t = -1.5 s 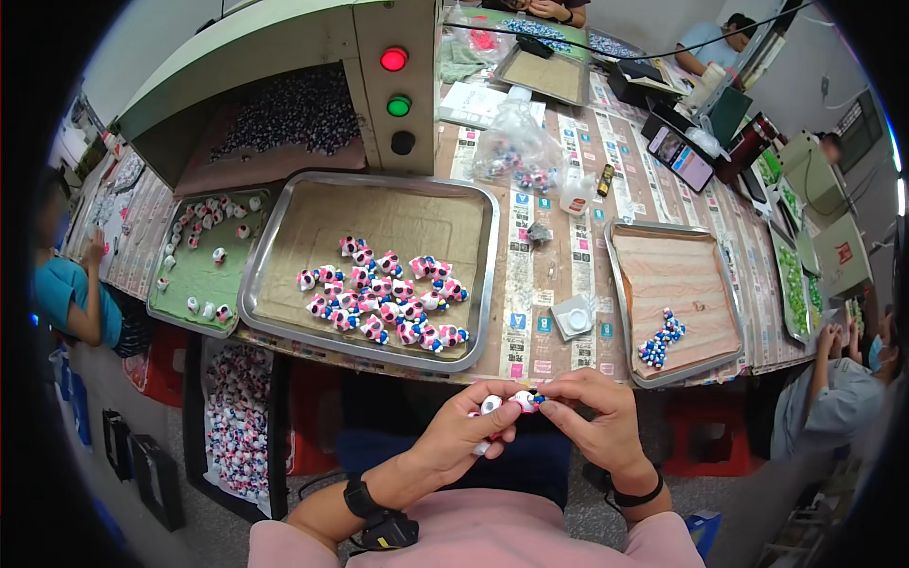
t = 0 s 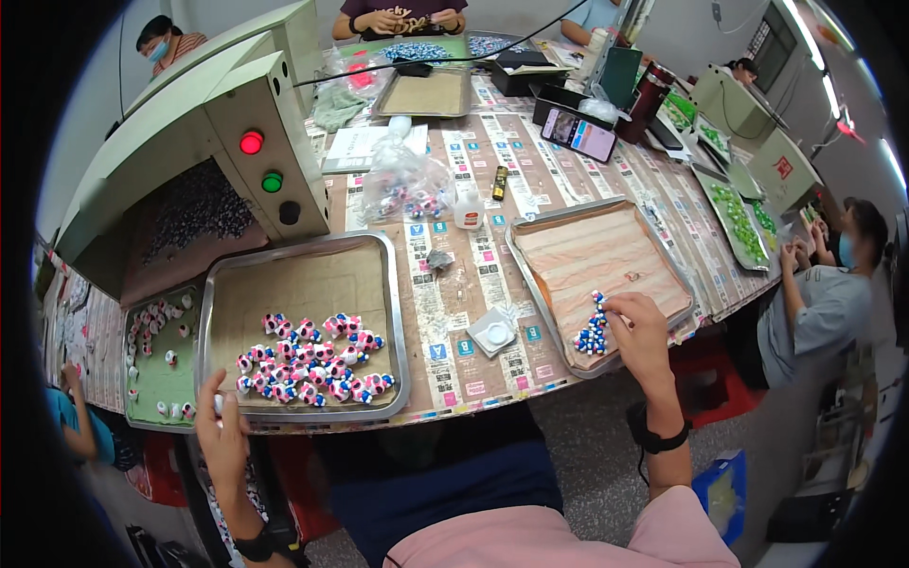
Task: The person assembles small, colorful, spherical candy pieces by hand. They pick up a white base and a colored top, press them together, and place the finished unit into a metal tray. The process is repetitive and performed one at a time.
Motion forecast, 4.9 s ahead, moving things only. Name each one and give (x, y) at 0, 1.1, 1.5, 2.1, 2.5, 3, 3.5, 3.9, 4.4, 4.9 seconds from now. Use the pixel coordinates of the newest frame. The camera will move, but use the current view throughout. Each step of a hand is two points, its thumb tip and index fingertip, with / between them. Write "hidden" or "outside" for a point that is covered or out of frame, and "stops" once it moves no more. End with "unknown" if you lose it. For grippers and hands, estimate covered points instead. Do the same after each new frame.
white and pink candy base: (219, 405) (446, 424) (443, 429) (453, 423) (456, 428) (450, 434) (223, 373) (223, 381) stops
blue candy top: (601, 302) (521, 335) (502, 328) (480, 399) (464, 424) (460, 431) (230, 367) (230, 379) stops
white and pink candy base: hidden hidden hidden hidden hidden hidden hidden (197, 397) (365, 435) (431, 429)
blue candy top: hidden hidden hidden hidden hidden hidden hidden (608, 303) (569, 326) (524, 349)
left hand: (235, 401)/(229, 378) (429, 429)/(445, 405) (421, 435)/(446, 411) (440, 430)/(453, 408) (449, 437)/(459, 411) (450, 440)/(459, 416) (223, 382)/(218, 369) (204, 388)/(199, 378) (356, 433)/(373, 410) (416, 421)/(438, 405)
right hand: (613, 315)/(609, 304) (526, 343)/(520, 330) (510, 332)/(504, 323) (491, 403)/(483, 388) (474, 427)/(467, 412) (471, 434)/(458, 417) (563, 372)/(558, 361) (612, 310)/(611, 299) (584, 306)/(583, 294) (530, 356)/(523, 339)

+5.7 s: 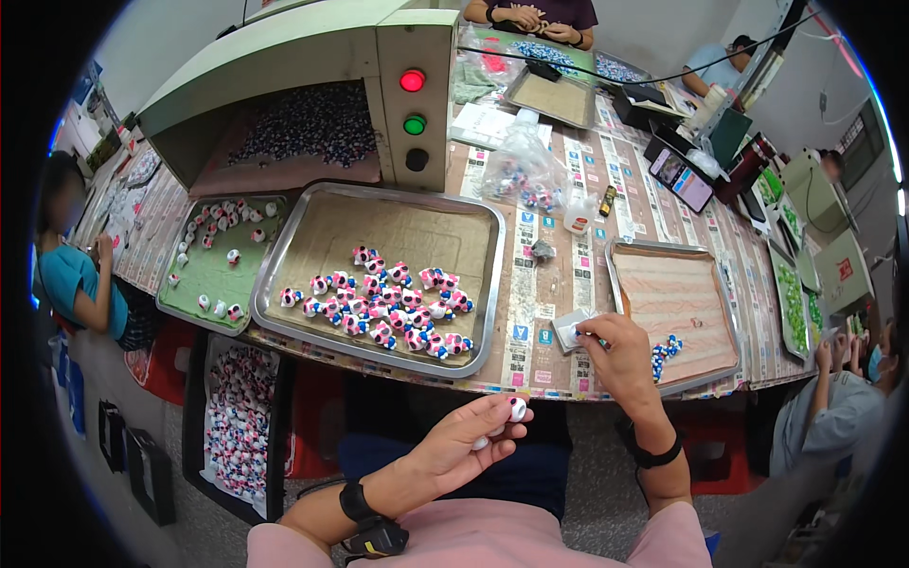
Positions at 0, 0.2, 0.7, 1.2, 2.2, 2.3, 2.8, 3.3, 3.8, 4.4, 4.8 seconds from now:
white and pink candy base: (516, 409) (518, 403) (523, 409) (526, 420) (285, 305) stops
blue candy top: (579, 334) (574, 348) (533, 409) (537, 419) hidden hidden (296, 308) stops
white and pink candy base: hidden hidden hidden hidden (258, 323) (304, 335) (496, 416) (522, 409) (519, 413) (522, 405) (526, 411)
blue candy top: hidden hidden hidden hidden (677, 344) (671, 341) (657, 341) (593, 353) (582, 333) (554, 392) (542, 406)
left hand: (502, 405)/(521, 401) (506, 404)/(521, 392) (510, 416)/(520, 396) (521, 422)/(530, 410) (272, 316)/(269, 315) (307, 331)/(307, 321) (496, 410)/(510, 401) (511, 401)/(526, 386) (517, 411)/(529, 400) (514, 411)/(526, 392) (522, 421)/(527, 395)
right hand: (585, 338)/(583, 330) (583, 357)/(581, 344) (544, 416)/(543, 400) (544, 428)/(540, 407) (688, 354)/(687, 344) (679, 346)/(679, 340) (661, 345)/(658, 336) (598, 360)/(597, 345) (585, 336)/(583, 328) (561, 398)/(559, 381) (546, 413)/(544, 396)

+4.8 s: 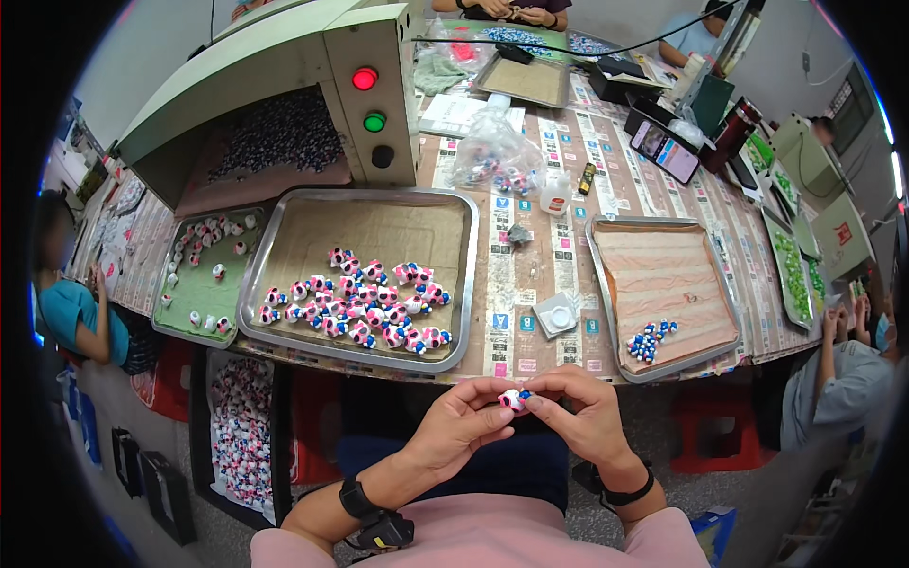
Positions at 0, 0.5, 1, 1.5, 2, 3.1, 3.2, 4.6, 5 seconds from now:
white and pink candy base: (511, 402) (512, 410) (270, 275) (285, 280) (285, 280) (285, 280) (285, 280) (285, 280) hidden
blue candy top: (524, 396) (525, 407) (280, 272) hidden hidden (288, 274) (288, 274) (288, 274) hidden
white and pink candy base: hidden hidden hidden hidden (450, 386) (498, 392) (499, 392) (507, 398) (319, 257)
blue candy top: hidden hidden hidden (672, 325) (660, 311) (566, 312) (565, 312) (519, 395) (332, 252)
left hand: (507, 413)/(512, 385) (505, 418)/(513, 393) (273, 285)/(269, 269) (264, 293)/(259, 271) (453, 385)/(469, 380) (488, 392)/(504, 375) (488, 393)/(506, 375) (498, 404)/(509, 382) (325, 264)/(317, 248)
right hand: (530, 403)/(527, 386) (532, 414)/(525, 393) (628, 364)/(625, 353) (679, 332)/(680, 322) (660, 321)/(657, 309) (571, 317)/(569, 308) (571, 317)/(569, 308) (522, 401)/(519, 384) (546, 389)/(539, 376)

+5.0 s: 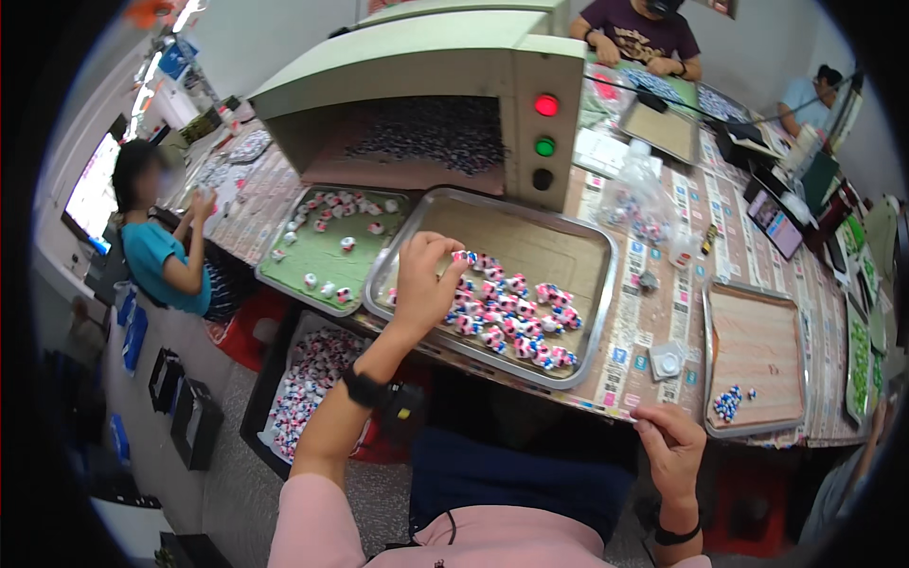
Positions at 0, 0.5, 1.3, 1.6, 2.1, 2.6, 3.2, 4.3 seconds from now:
white and pink candy base: (462, 258) (443, 258) stops
blue candy top: (473, 257) (454, 257) stops
white and pink candy base: hidden hidden hidden hidden hidden hidden (455, 339) (596, 433)
blue candy top: hidden hidden hidden hidden hidden hidden (743, 395) (670, 363)
left hand: (465, 266)/(460, 250) (367, 260)/(347, 227) (381, 229)/(362, 198) (384, 232)/(383, 212) (384, 231)/(387, 209) (302, 232)/(318, 221) (440, 331)/(465, 313) (590, 432)/(609, 419)
right hand: (641, 425)/(639, 412) (643, 425)/(640, 415) (635, 426)/(633, 416) (635, 427)/(633, 417) (630, 428)/(630, 419) (719, 411)/(720, 402) (747, 399)/(748, 391) (675, 371)/(675, 358)

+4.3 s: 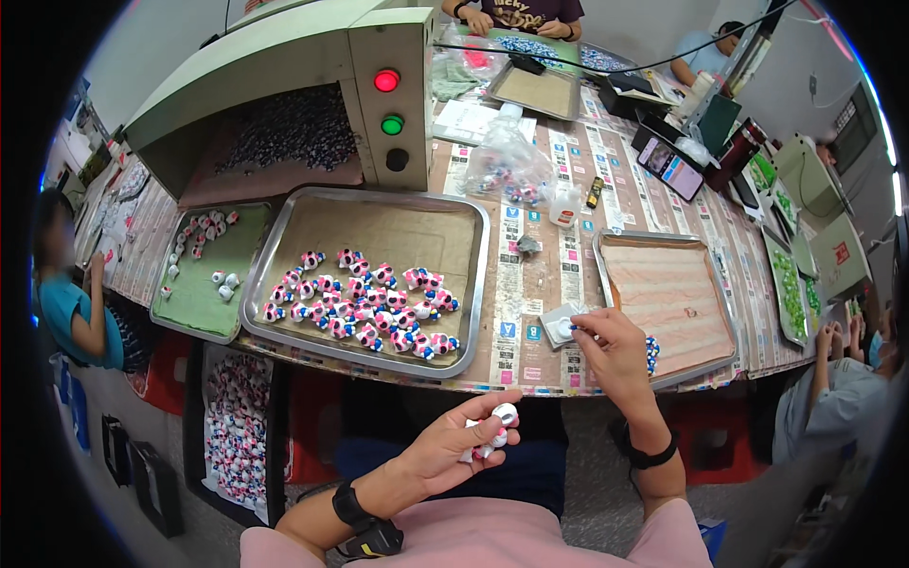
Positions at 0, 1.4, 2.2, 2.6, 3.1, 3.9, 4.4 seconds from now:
white and pink candy base: (504, 415) (512, 415) (421, 266) (410, 246) (418, 247) stops
blue candy top: (572, 327) (526, 415) (433, 268) (416, 257) (428, 256) stops
white and pink candy base: hidden hidden hidden hidden (496, 367) (516, 401) (515, 403)
blue candy top: hidden hidden hidden hidden (642, 340) (584, 364) (579, 329)
left hand: (494, 416)/(515, 396) (514, 423)/(517, 406) (421, 272)/(420, 256) (401, 251)/(399, 233) (476, 359)/(490, 352) (507, 401)/(520, 381) (507, 403)/(524, 387)
right hand: (579, 334)/(577, 320) (534, 421)/(533, 403) (580, 395)/(579, 378) (668, 361)/(670, 347) (647, 343)/(645, 333) (587, 369)/(579, 352) (584, 337)/(581, 321)

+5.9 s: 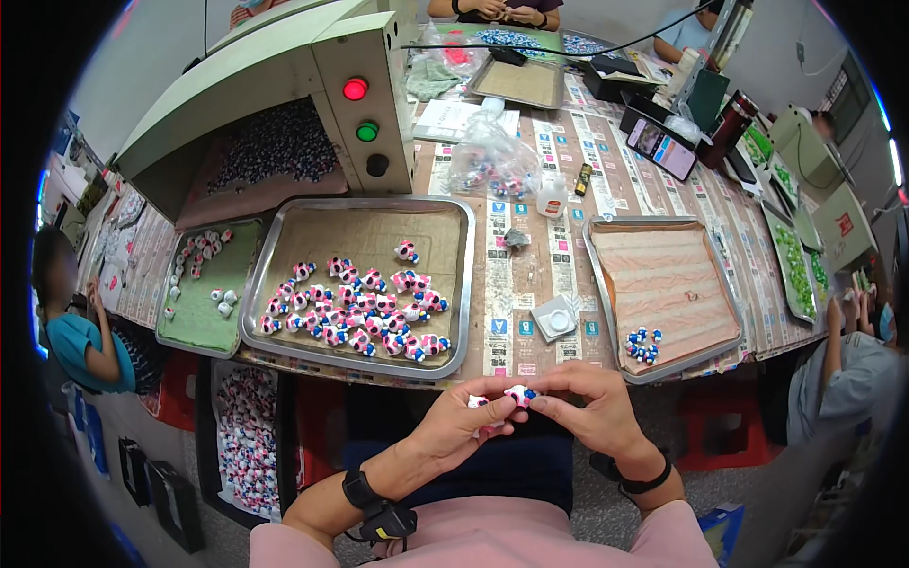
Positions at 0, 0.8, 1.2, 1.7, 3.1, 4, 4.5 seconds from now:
white and pink candy base: (517, 396) (448, 280) (433, 261) stops
blue candy top: (530, 396) (462, 284) (442, 266) (448, 261) stops
white and pink candy base: hidden hidden hidden (459, 375) (505, 395) (518, 400) (517, 400)
blue candy top: hidden hidden hidden (633, 333) (561, 320) (530, 399) (529, 399)
white and pink candy base: hidden hidden hidden (438, 408) (469, 436) (488, 406) (484, 403)
left hand: (510, 400)/(524, 386) (448, 288)/(449, 275) (430, 260)/(429, 244) (463, 376)/(470, 364) (499, 395)/(516, 376) (510, 408)/(522, 387) (510, 407)/(521, 387)
right hand: (537, 404)/(533, 385) (603, 366)/(602, 347) (659, 343)/(657, 331) (639, 336)/(634, 325) (570, 322)/(565, 311) (540, 405)/(535, 389) (538, 406)/(533, 389)

